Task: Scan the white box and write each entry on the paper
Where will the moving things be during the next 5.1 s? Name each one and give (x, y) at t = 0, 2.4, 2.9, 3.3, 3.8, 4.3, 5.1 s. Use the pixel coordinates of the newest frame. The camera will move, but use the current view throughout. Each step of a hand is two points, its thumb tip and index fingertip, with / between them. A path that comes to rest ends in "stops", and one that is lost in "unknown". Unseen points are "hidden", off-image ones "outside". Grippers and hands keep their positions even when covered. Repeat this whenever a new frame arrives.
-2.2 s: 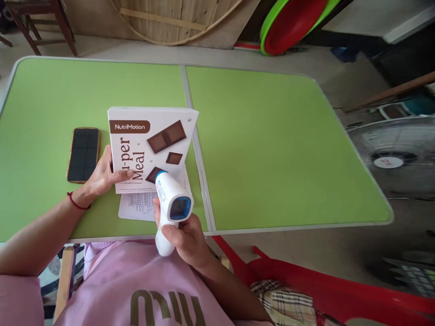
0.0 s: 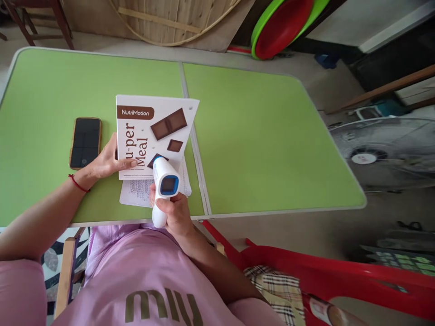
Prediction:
white Super Meal box: (153, 136) (141, 113) stops
white and blue handheld scanner: (164, 184) (197, 155) (203, 156) stops
black pen: hidden (170, 194) (183, 193) (232, 185) (212, 173) (207, 177) (203, 178)
right hand: (154, 199)/(153, 196) (195, 164)/(197, 154) (181, 176)/(170, 170) (190, 173)/(184, 167) (178, 171)/(180, 172) (175, 172)/(178, 177) (174, 172)/(177, 177)

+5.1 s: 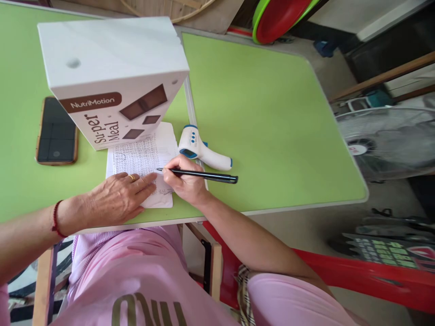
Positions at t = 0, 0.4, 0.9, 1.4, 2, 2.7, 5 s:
white and blue handheld scanner: (200, 149) (200, 149) (200, 149) (200, 149) (200, 149) (200, 149) (191, 143)
black pen: (198, 175) (199, 174) (199, 174) (200, 174) (200, 173) (203, 172) (168, 171)
left hand: (142, 205)/(153, 187) (142, 204)/(153, 187) (142, 203)/(152, 187) (141, 204)/(153, 188) (141, 204)/(152, 187) (141, 204)/(153, 187) (107, 127)/(82, 87)
right hand: (165, 169)/(168, 175) (165, 168)/(168, 174) (165, 168)/(170, 174) (166, 168)/(170, 174) (167, 168)/(170, 174) (169, 166)/(173, 173) (191, 156)/(192, 140)

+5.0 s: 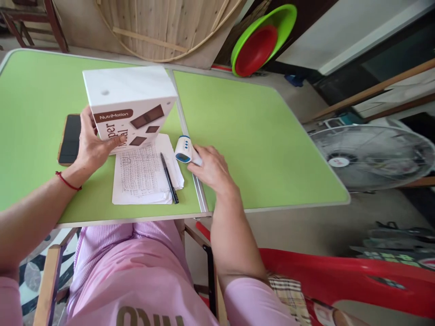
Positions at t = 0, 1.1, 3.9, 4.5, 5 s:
white Super Meal box: (130, 110) (150, 143) (135, 107) stops
white and blue handheld scanner: (188, 152) (158, 197) (190, 151) stops
black pen: (169, 177) hidden (174, 177) (200, 178) (198, 172)
left hand: (121, 133)/(102, 106) (125, 155)/(119, 135) unknown
right hand: (189, 163)/(189, 150) (141, 216)/(140, 208) (167, 171)/(165, 162) (181, 165)/(169, 160) (167, 171)/(169, 173)

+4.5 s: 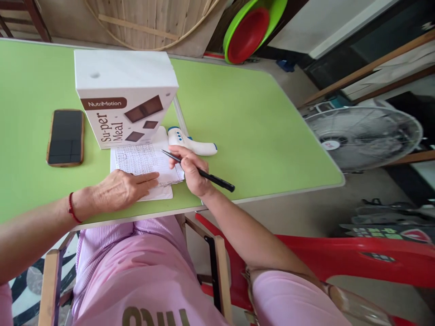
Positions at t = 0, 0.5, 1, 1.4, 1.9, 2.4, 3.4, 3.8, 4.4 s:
right hand: (179, 159)/(167, 156) (165, 166)/(168, 168) (163, 167)/(165, 171) (163, 167)/(165, 172) (164, 168)/(166, 172) (164, 168)/(167, 172) (166, 167)/(169, 170) stops

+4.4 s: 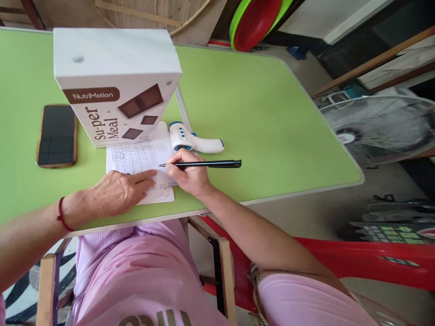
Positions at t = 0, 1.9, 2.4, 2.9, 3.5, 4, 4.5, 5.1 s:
white Super Meal box: (118, 88) (131, 94) (133, 106) (136, 118) stops
white and blue handheld scanner: (191, 141) (191, 141) (186, 138) (220, 158) (150, 182) (147, 178) stops
black pen: (201, 164) (167, 180) (162, 184) stops
left hand: (143, 190)/(149, 184) (120, 135)/(90, 95) unknown
right hand: (169, 163)/(171, 169) (165, 159)/(150, 162) (191, 150)/(188, 130) (186, 179)/(185, 167) (134, 199)/(140, 198) (129, 195)/(136, 203) (129, 194)/(137, 205) (130, 197)/(135, 200)

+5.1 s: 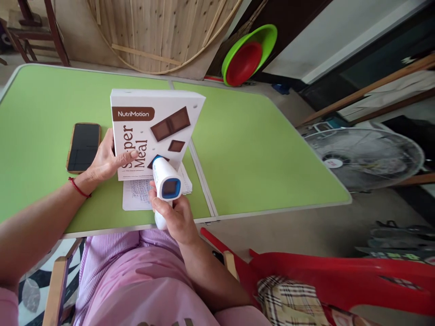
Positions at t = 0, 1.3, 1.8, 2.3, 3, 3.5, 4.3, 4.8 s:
white Super Meal box: (154, 134) hidden (148, 121) stops
white and blue handheld scanner: (165, 184) (198, 161) stops
black pen: (176, 190) (176, 190) (183, 192) (221, 196) (209, 179) stops
right hand: (149, 200)/(152, 203) (180, 174)/(179, 166) (179, 187)/(167, 177) (195, 178)/(189, 174) (177, 176)/(180, 181) stops

